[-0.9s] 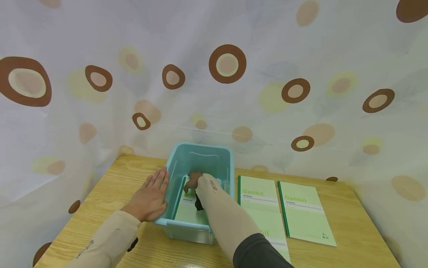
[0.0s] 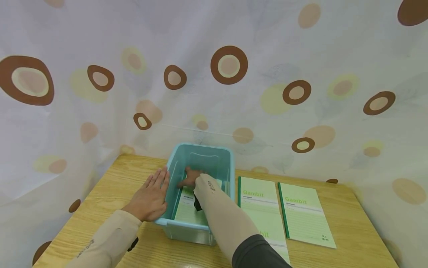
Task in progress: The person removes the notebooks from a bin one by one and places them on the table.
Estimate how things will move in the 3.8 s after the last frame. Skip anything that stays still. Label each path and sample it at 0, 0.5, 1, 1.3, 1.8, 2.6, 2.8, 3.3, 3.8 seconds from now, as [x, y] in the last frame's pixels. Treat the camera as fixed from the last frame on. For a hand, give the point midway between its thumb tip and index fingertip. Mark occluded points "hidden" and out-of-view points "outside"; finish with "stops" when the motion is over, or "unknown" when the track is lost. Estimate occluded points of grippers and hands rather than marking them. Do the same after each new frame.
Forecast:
light green notebook with dark green spine: [197, 205] [198, 202] [199, 200] [199, 198] [198, 191] [230, 151] [268, 163] [323, 226] hidden
right hand: [188, 175] [187, 174] [187, 170] [187, 169] [187, 159] [220, 112] [253, 123] [297, 187] unknown

